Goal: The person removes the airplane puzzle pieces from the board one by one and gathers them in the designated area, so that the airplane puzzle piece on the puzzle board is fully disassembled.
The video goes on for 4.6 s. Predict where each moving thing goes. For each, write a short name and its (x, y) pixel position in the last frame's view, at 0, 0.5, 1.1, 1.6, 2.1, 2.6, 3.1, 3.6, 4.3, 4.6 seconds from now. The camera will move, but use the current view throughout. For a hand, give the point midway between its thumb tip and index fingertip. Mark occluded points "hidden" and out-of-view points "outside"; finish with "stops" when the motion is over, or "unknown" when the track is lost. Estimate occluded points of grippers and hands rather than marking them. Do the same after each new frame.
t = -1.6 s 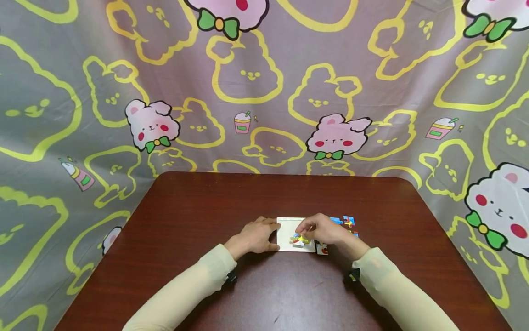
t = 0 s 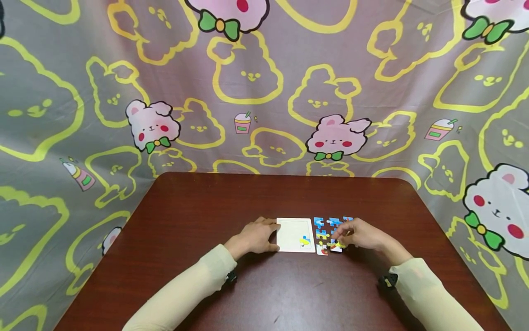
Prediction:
right hand: (336, 242) (339, 245) (338, 244) (328, 239) (319, 237) (311, 238) (307, 239) stops

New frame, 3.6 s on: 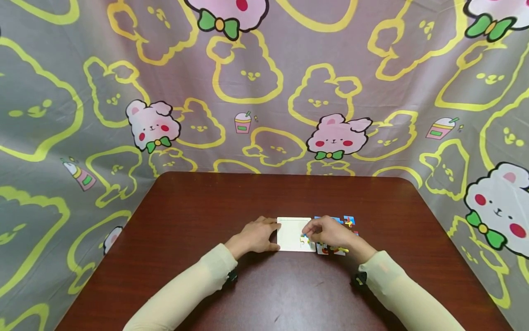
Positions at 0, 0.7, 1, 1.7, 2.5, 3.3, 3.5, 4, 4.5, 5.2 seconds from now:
yellow and blue corner jigsaw piece: (305, 240) (306, 240) (305, 241) (306, 241) (324, 241) (341, 245) (344, 245) (352, 247) stops
right hand: (307, 238) (307, 238) (307, 239) (309, 236) (325, 237) (342, 239) (345, 240) (352, 242) stops

